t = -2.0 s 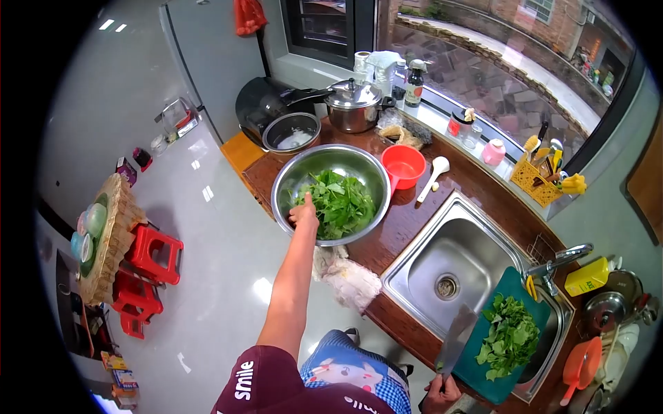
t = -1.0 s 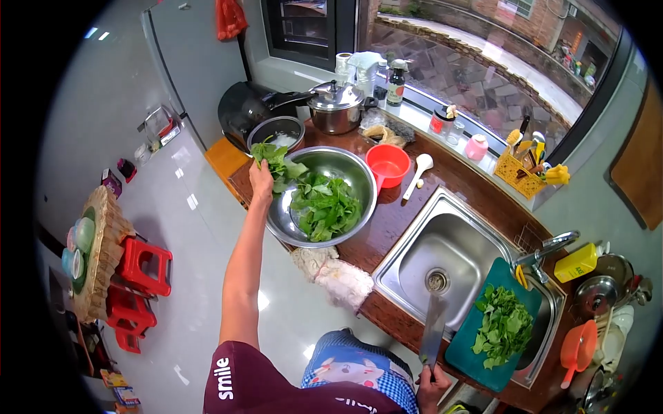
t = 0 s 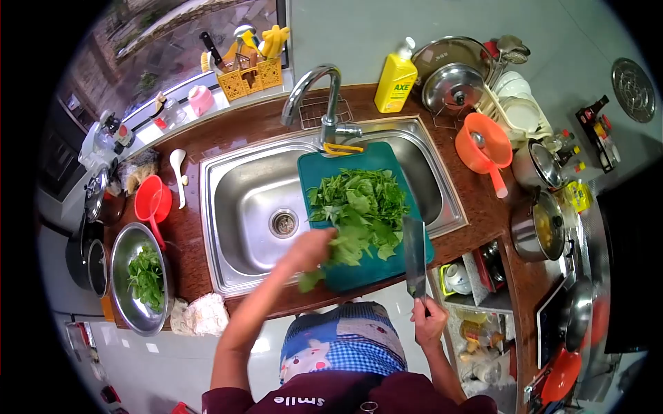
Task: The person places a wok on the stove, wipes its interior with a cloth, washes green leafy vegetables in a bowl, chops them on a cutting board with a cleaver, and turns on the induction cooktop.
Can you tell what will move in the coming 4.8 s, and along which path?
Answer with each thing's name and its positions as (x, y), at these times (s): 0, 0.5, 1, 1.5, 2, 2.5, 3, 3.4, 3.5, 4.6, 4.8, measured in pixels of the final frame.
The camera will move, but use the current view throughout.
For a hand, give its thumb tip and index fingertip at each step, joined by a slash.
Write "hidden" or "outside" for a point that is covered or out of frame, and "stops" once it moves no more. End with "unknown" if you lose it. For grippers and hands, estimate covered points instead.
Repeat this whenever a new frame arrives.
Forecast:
steel cleaver: (414, 257) (390, 252) (389, 249) (375, 257) (358, 242) (379, 235) (365, 242) (351, 252) (350, 252) (399, 249) (376, 270)
handful of leafy greens: (350, 242) (354, 237) (370, 246) (372, 240) (371, 240) (370, 241) (369, 242) (373, 243) (373, 245) hidden hidden
left hand: (325, 247)/(331, 235) (370, 248)/(368, 239) (365, 262)/(361, 246) (362, 263)/(359, 251) (361, 266)/(361, 262) (362, 254)/(353, 250) (347, 265)/(336, 251) (348, 268)/(349, 263) (350, 273)/(351, 268) (346, 311)/(345, 289) (337, 341)/(336, 321)
right hand: (417, 301)/(416, 306) (409, 290)/(411, 290) (409, 285)/(413, 288) (400, 291)/(406, 291) (388, 274)/(389, 269) (407, 271)/(413, 272) (402, 272)/(406, 269) (387, 279)/(386, 271) (385, 278)/(385, 272) (401, 288)/(397, 288) (387, 321)/(391, 295)

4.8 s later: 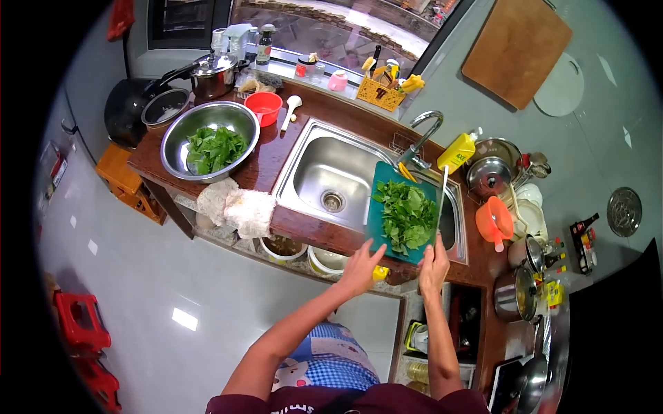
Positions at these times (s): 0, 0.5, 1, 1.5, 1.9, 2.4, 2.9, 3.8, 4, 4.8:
steel cleaver: (441, 205) (340, 213) (227, 266) (183, 281) (162, 282) (175, 271) (225, 196) hidden hidden hidden
left hand: (368, 269)/(385, 245) (321, 235)/(321, 225) (216, 333)/(218, 332) (195, 325)/(188, 328) (169, 271)/(151, 269) (145, 317)/(150, 322) (191, 352)/(195, 356) (199, 189)/(197, 205) (305, 151)/(302, 168) (439, 187)/(437, 183)
right hand: (430, 247)/(437, 232) (357, 258)/(346, 256) (269, 301)/(254, 282) (213, 281)/(209, 278) (184, 270)/(181, 270) (192, 276)/(191, 270) (219, 207)/(225, 204) (296, 357)/(296, 357) (315, 374)/(315, 374) (353, 388)/(350, 387)

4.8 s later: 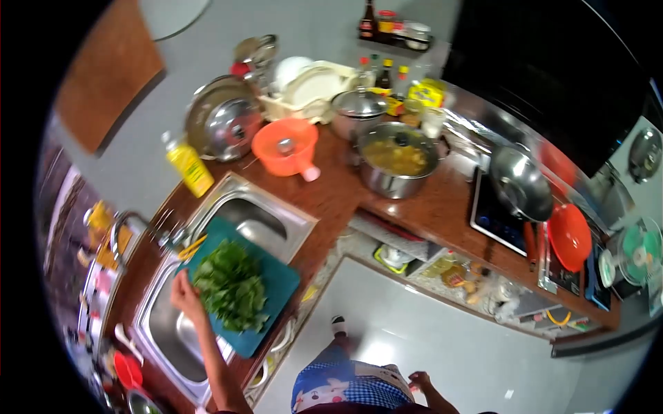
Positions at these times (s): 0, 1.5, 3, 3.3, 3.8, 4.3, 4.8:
left hand: (187, 273)/(186, 268) (345, 74)/(339, 65) (443, 129)/(438, 127) (446, 132)/(440, 130) (448, 134)/(441, 134) (430, 142)/(430, 137) (318, 131)/(318, 132)
right hand: (409, 376)/(407, 378) (519, 248)/(536, 242) (541, 232)/(547, 229) (540, 230)/(547, 226) (501, 226)/(506, 221) (455, 184)/(464, 184) (447, 210)/(449, 209)

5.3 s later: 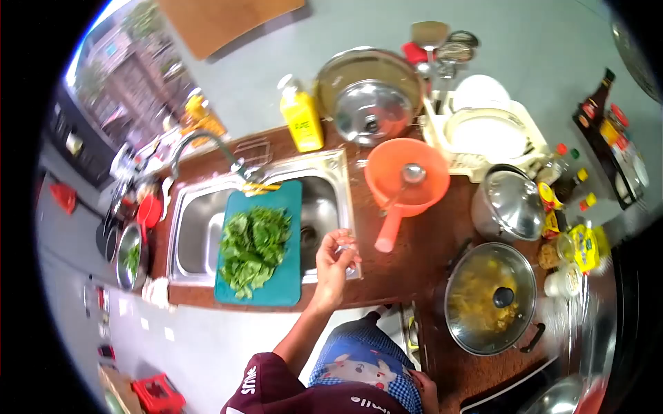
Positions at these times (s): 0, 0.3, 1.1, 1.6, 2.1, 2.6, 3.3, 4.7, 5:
red plastic water scoop: (149, 211) (149, 211) (149, 211) (147, 211) (152, 216) (143, 209) (202, 203) stops
left hand: (353, 248)/(348, 235) (311, 305)/(306, 295) (161, 271)/(159, 267) (146, 238)/(146, 238) (152, 236)/(156, 236) (140, 233)/(145, 241) (188, 232)/(191, 241) (186, 237)/(188, 248) (184, 233)/(185, 245)
right hand: (414, 379)/(411, 371) (394, 395)/(388, 386) (306, 349)/(311, 346) (293, 339)/(298, 336) (290, 316)/(298, 314) (238, 185)/(247, 186) (259, 154)/(269, 160) (260, 157)/(268, 161) (251, 162)/(255, 165)

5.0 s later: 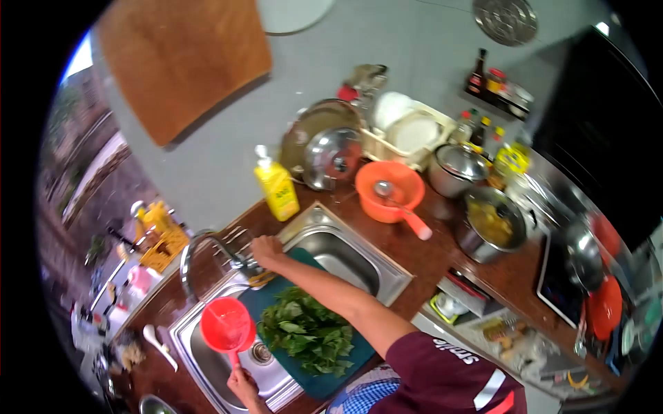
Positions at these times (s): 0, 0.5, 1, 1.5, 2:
red plastic water scoop: (228, 325) (266, 302) (406, 256) (443, 254) (464, 221)
orange plastic scoop: (390, 191) (390, 191) (392, 189) (394, 183) (448, 170)
small metal ladle: (384, 190) (384, 190) (392, 187) (396, 181) (451, 169)
left hand: (234, 364)/(245, 375) (251, 354)/(260, 372) (363, 319)/(370, 337) (408, 309)/(411, 324) (435, 266)/(439, 279)
right hand: (256, 249)/(259, 250) (367, 302)/(367, 299) (417, 225)/(422, 220) (398, 222)/(392, 216) (493, 218)/(487, 216)

